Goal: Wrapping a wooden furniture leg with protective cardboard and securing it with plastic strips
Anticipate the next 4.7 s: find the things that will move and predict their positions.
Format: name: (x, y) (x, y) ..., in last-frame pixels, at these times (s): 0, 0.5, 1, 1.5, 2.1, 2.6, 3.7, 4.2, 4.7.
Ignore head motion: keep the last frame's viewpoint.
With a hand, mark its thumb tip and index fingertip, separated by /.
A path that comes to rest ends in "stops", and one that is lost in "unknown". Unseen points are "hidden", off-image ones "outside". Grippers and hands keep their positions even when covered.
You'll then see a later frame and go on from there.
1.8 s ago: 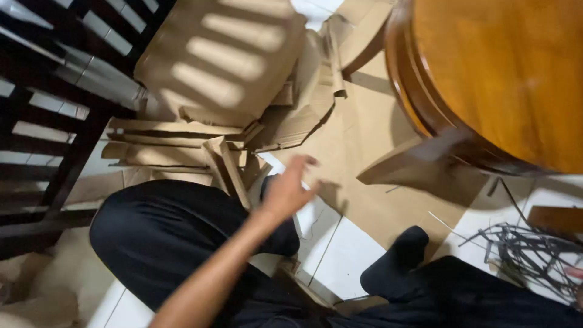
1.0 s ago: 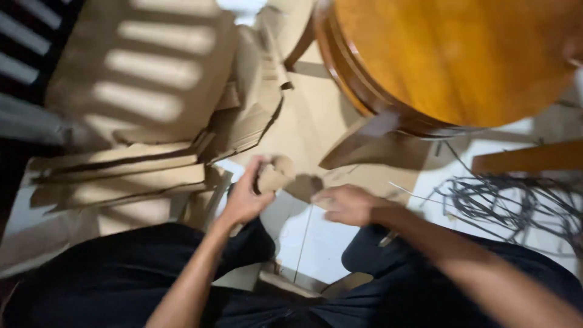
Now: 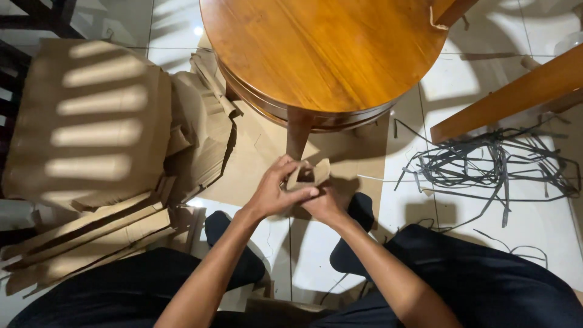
folded brown cardboard sleeve: (307, 178) (298, 152) (302, 149) (296, 145) (292, 144) (296, 145) (298, 147) (297, 149) (295, 153)
dark gray plastic strip: hidden hidden hidden (320, 150) (342, 146) (314, 145) hidden hidden hidden
left hand: (314, 192)/(310, 166) (287, 145)/(281, 138) (287, 140)/(275, 129) (285, 142)/(275, 122) (285, 142)/(274, 119) (297, 143)/(289, 119) (281, 128)/(290, 118) (291, 111)/(291, 111) (291, 108)/(292, 104)
right hand: (297, 189)/(305, 184) (305, 154)/(326, 148) (306, 154)/(327, 143) (302, 151)/(320, 143) (339, 140)/(342, 135) (302, 145)/(309, 137) (298, 143)/(308, 121) (296, 142)/(305, 128) (298, 148)/(308, 124)

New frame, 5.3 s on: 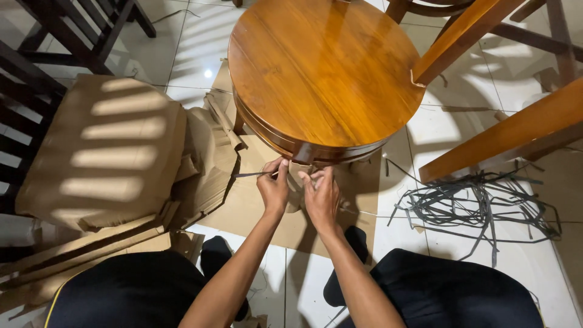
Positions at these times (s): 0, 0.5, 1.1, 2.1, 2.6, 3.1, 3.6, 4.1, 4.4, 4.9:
dark gray plastic strip: (255, 174) (276, 186) (281, 195) (296, 186) (302, 183) (309, 186) (302, 183) (301, 177) (295, 176) (299, 181)
left hand: (285, 163)/(285, 158) (287, 172)/(288, 167) (290, 186)/(292, 183) (300, 186)/(299, 179) (301, 185)/(296, 184) (301, 180)/(301, 190) (294, 182)/(299, 181) (293, 177)/(294, 180) (276, 172)/(278, 173) (278, 175)/(275, 168)
right hand: (302, 177)/(317, 172) (313, 185)/(304, 179) (299, 185)/(294, 179) (301, 184)/(292, 182) (307, 185)/(304, 183) (305, 185)/(305, 186) (306, 181)/(308, 183) (308, 182)/(309, 182) (311, 180)/(311, 181) (320, 179)/(321, 177)

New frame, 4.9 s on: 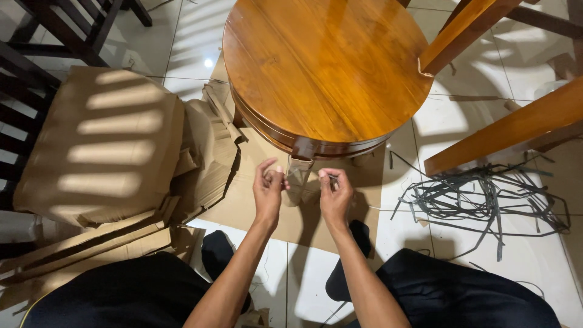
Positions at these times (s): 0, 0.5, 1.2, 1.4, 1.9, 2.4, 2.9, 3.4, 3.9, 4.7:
left hand: (279, 169)/(275, 161) (302, 178)/(296, 176) (297, 176)/(295, 179) (299, 179)/(294, 180) (282, 164)/(281, 158) (301, 176)/(292, 172) (298, 178)/(297, 178) (297, 179)/(297, 179) (295, 175)/(294, 177) (296, 172)/(295, 172)
right hand: (322, 173)/(323, 171) (309, 179)/(308, 176) (316, 177)/(314, 177) (314, 177)/(314, 174) (315, 177)/(314, 174) (310, 177)/(311, 175) (313, 177)/(311, 175) (315, 179)/(312, 178) (317, 175)/(315, 174) (313, 180)/(312, 177)

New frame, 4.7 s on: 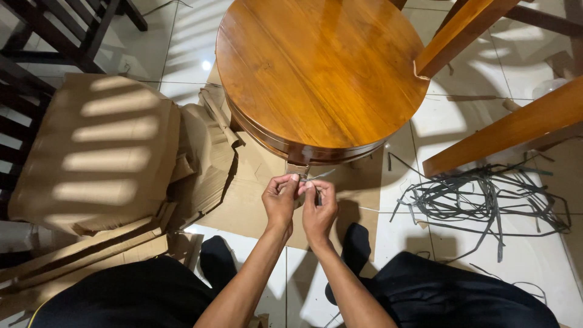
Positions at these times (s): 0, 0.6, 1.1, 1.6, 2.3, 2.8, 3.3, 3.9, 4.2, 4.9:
right hand: (310, 185)/(309, 182) (308, 186)/(306, 182) (310, 187)/(307, 180) (304, 185)/(307, 179) (303, 182)/(308, 169) (305, 179)/(307, 182) (311, 173)/(314, 175) (311, 173)/(315, 175) (307, 190)/(303, 191) (306, 183)/(307, 179)

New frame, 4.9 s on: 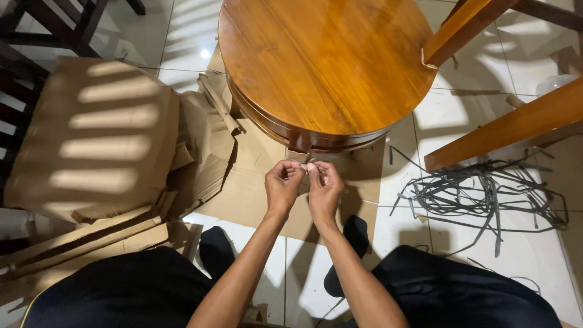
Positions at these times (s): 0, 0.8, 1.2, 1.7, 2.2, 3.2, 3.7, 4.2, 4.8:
left hand: (304, 169)/(300, 167) (303, 168)/(300, 163) (298, 170)/(299, 163) (300, 169)/(299, 167) (284, 167)/(286, 166) (293, 175)/(301, 181) (377, 209)/(380, 214) (390, 226)/(387, 228) (386, 226)/(384, 227)
right hand: (309, 167)/(311, 163) (304, 173)/(301, 161) (304, 169)/(300, 165) (309, 165)/(307, 163) (318, 163)/(319, 160) (354, 172)/(354, 168) (491, 314)/(485, 295) (465, 323)/(462, 321) (457, 309)/(450, 316)

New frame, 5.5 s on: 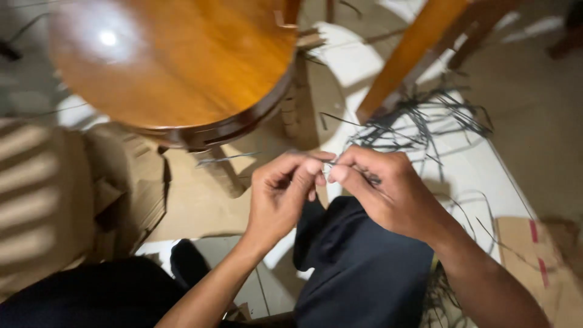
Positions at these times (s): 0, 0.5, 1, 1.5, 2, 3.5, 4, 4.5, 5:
folded brown cardboard sleeve: (221, 173) (221, 173) (221, 173) (221, 173) (219, 157) (214, 165) (225, 173) (212, 168) (200, 168)
dark gray plastic strip: (329, 163) (162, 187) (167, 199) (210, 177) (250, 149) (194, 164) (195, 164) (179, 167) (189, 172)
left hand: (318, 163)/(328, 157) (167, 195)/(162, 174) (159, 211)/(160, 206) (163, 200)/(157, 189) (212, 167)/(189, 148) (196, 164)/(188, 147) (192, 154)/(197, 156) (187, 159)/(190, 159) (185, 163)/(189, 165)
right hand: (337, 169)/(338, 187) (161, 186)/(174, 197) (159, 205)/(166, 210) (230, 180)/(227, 185) (246, 152)/(246, 153) (219, 168)/(222, 158) (218, 170)/(218, 167) (209, 168)/(224, 162) (215, 172)/(203, 169)

